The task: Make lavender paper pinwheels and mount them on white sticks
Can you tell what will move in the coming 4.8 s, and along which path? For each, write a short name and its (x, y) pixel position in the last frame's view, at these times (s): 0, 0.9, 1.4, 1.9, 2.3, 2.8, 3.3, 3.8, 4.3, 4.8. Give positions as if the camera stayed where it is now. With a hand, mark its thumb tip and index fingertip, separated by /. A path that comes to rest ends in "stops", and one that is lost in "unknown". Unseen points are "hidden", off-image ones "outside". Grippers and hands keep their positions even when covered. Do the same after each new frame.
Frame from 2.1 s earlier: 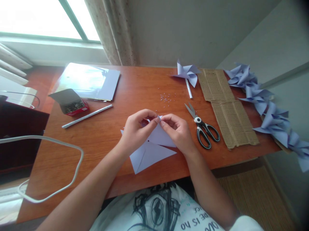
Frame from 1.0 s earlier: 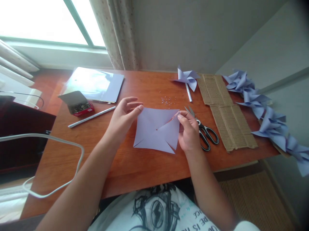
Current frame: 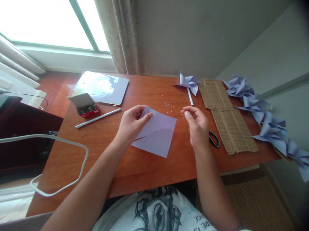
lavender paper square with diagonal slits: (155, 132) (152, 136) (152, 139) (151, 139) (150, 139) (150, 139) (151, 139) stops
left hand: (155, 115)/(152, 112) (157, 118)/(158, 118) (160, 121)/(162, 122) (159, 120)/(161, 122) (160, 117)/(160, 121) (160, 117)/(159, 122) (160, 118)/(161, 124) (160, 119)/(161, 124) (161, 120)/(161, 124) (159, 121)/(159, 122)
right hand: (185, 111)/(184, 109) (160, 117)/(160, 117) (163, 115)/(162, 118) (162, 118)/(160, 120) (162, 118)/(159, 119) (166, 114)/(162, 114) (161, 118)/(161, 119) stops

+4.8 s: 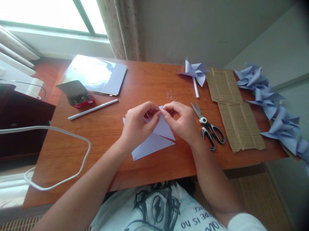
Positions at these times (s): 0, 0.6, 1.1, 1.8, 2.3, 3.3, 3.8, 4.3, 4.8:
right hand: (163, 111)/(162, 114) (162, 112)/(162, 114) (164, 110)/(162, 113) (162, 111)/(162, 114) (163, 111)/(160, 114) (161, 113)/(154, 110) (165, 109)/(162, 109) (164, 111)/(165, 114) (164, 111)/(164, 114)

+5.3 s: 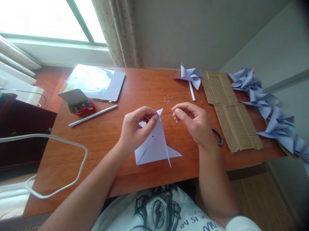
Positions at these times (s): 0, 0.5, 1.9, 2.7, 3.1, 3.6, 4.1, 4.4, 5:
lavender paper square with diagonal slits: (154, 137) (155, 135) (160, 132) (159, 135) (159, 135) (159, 134) (159, 135) (159, 135) (156, 133)
black and white scissors: (216, 134) (203, 125) (180, 126) (182, 127) (182, 127) (181, 127) (182, 127) (181, 127) (198, 116)
left hand: (159, 118)/(158, 120) (161, 118)/(159, 120) (163, 120)/(163, 121) (165, 121)/(164, 123) (164, 121)/(166, 122) (164, 121)/(167, 121) (164, 121)/(167, 121) (164, 121)/(166, 123) (163, 118)/(161, 121)
right hand: (176, 112)/(173, 112) (205, 139)/(208, 128) (179, 138)/(182, 118) (184, 138)/(183, 121) (186, 136)/(183, 121) (184, 138)/(183, 121) (183, 138)/(183, 122) (182, 138)/(182, 123) (195, 128)/(197, 118)

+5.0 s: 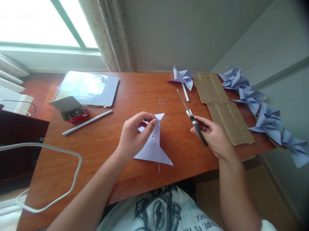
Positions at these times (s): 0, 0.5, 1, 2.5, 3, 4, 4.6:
lavender paper square with diagonal slits: (153, 136) (153, 136) (152, 137) (149, 144) (148, 144) (159, 129) (154, 127)
black and white scissors: (191, 116) (197, 121) stops
left hand: (158, 121)/(156, 124) (158, 121)/(156, 124) (156, 121)/(156, 124) (158, 121)/(155, 125) (159, 122)/(156, 128) (144, 111)/(142, 112) (144, 112)/(139, 118)
right hand: (190, 128)/(191, 118) (201, 130)/(201, 124) (189, 130)/(187, 125) (159, 126)/(156, 127) (157, 127)/(155, 128) (180, 113)/(181, 115) (173, 113)/(174, 113)

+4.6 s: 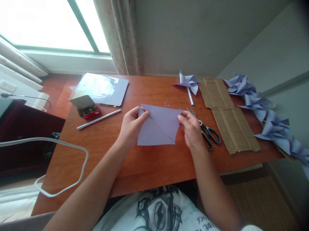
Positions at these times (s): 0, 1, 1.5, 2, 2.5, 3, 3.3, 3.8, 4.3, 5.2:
lavender paper square with diagonal slits: (159, 126) (154, 133) (151, 137) (150, 138) (151, 139) (152, 138) (150, 139) (148, 138) (150, 138) (152, 137)
left hand: (151, 112)/(146, 117) (152, 116)/(154, 113) (157, 119)/(159, 119) (158, 120)/(159, 121) (159, 116)/(158, 119) (161, 121)/(161, 123) (159, 118)/(160, 121) (158, 115)/(157, 120) (159, 117)/(159, 122) (160, 117)/(158, 120)
right hand: (178, 115)/(179, 114) (161, 114)/(161, 115) (160, 115)/(160, 114) (160, 116)/(159, 119) (161, 117)/(158, 120) (161, 116)/(160, 118) (161, 117)/(158, 119) (159, 119)/(155, 120) (159, 117)/(159, 117) (158, 117)/(159, 117)

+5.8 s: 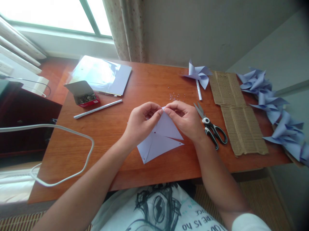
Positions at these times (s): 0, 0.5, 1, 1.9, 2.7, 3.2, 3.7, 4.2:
left hand: (165, 112)/(162, 115) (164, 113)/(163, 115) (162, 113)/(162, 115) (160, 113)/(162, 115) (160, 112)/(161, 113) (159, 112)/(160, 113) (159, 112)/(161, 113) (157, 110)/(158, 111)
right hand: (164, 111)/(164, 112) (165, 111)/(164, 114) (165, 112)/(165, 113) (165, 112)/(165, 114) (165, 111)/(164, 114) (164, 112)/(163, 116) (165, 110)/(163, 113) (163, 112)/(157, 109)

